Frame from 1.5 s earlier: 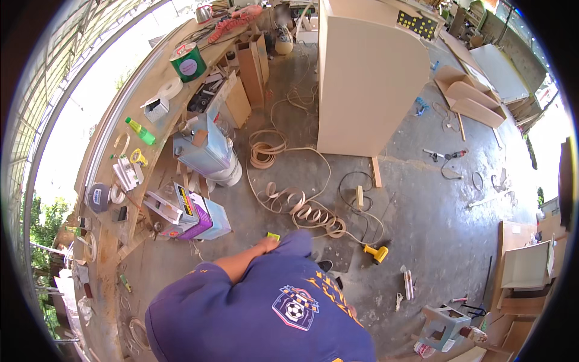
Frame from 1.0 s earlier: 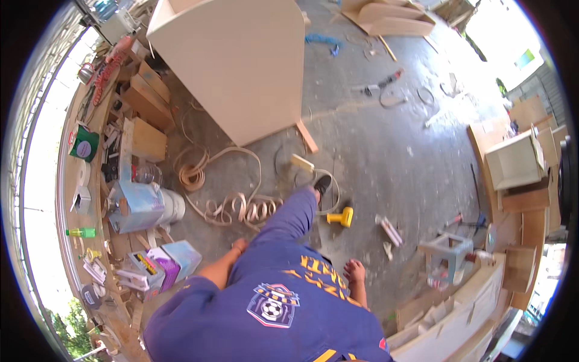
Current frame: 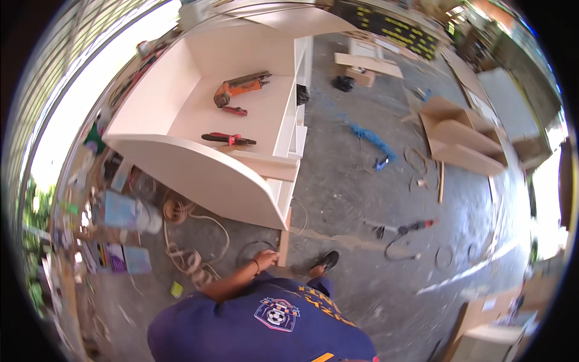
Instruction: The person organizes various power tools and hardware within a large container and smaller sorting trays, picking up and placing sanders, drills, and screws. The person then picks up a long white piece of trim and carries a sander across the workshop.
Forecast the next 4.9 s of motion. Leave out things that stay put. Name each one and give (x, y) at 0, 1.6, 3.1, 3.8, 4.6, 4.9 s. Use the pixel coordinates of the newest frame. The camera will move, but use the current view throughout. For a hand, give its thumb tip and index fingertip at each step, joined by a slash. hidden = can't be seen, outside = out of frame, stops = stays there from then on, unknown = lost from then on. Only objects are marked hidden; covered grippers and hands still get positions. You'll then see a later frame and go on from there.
left hand: (277, 252)/(277, 257) (357, 178)/(351, 186) (256, 37)/(249, 41) (390, 97)/(389, 102) (380, 83)/(379, 84) (397, 59)/(395, 61)
right hand: (333, 318)/(332, 319) (428, 203)/(425, 205) (417, 150)/(416, 152) (419, 146)/(418, 149) (431, 100)/(429, 101) (431, 100)/(430, 101)

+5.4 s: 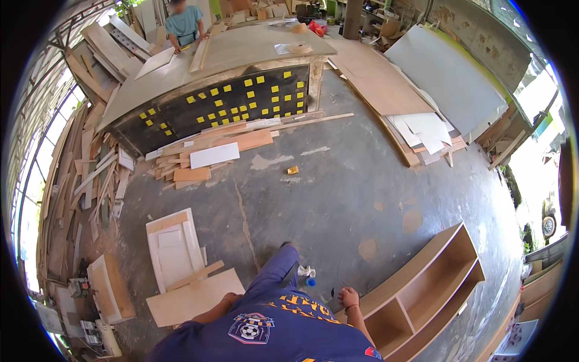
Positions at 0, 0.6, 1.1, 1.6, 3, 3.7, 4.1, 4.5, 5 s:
black tape measure: hidden hidden hidden hidden hidden hidden (294, 32) (303, 29) (303, 16)
left hand: (243, 295)/(237, 298) (294, 143)/(295, 148) (317, 139)/(315, 146) (339, 108)/(337, 113) (324, 62)/(328, 68) (340, 71)/(343, 75) (327, 66)/(329, 71) (307, 33)/(309, 38) (300, 14)/(301, 18)
right hand: (342, 288)/(340, 288) (373, 206)/(370, 207) (386, 121)/(386, 123) (387, 115)/(387, 116) (293, 32)/(290, 30) (285, 42)/(283, 42) (295, 33)/(291, 31) (306, 29)/(301, 28) (304, 15)/(302, 16)

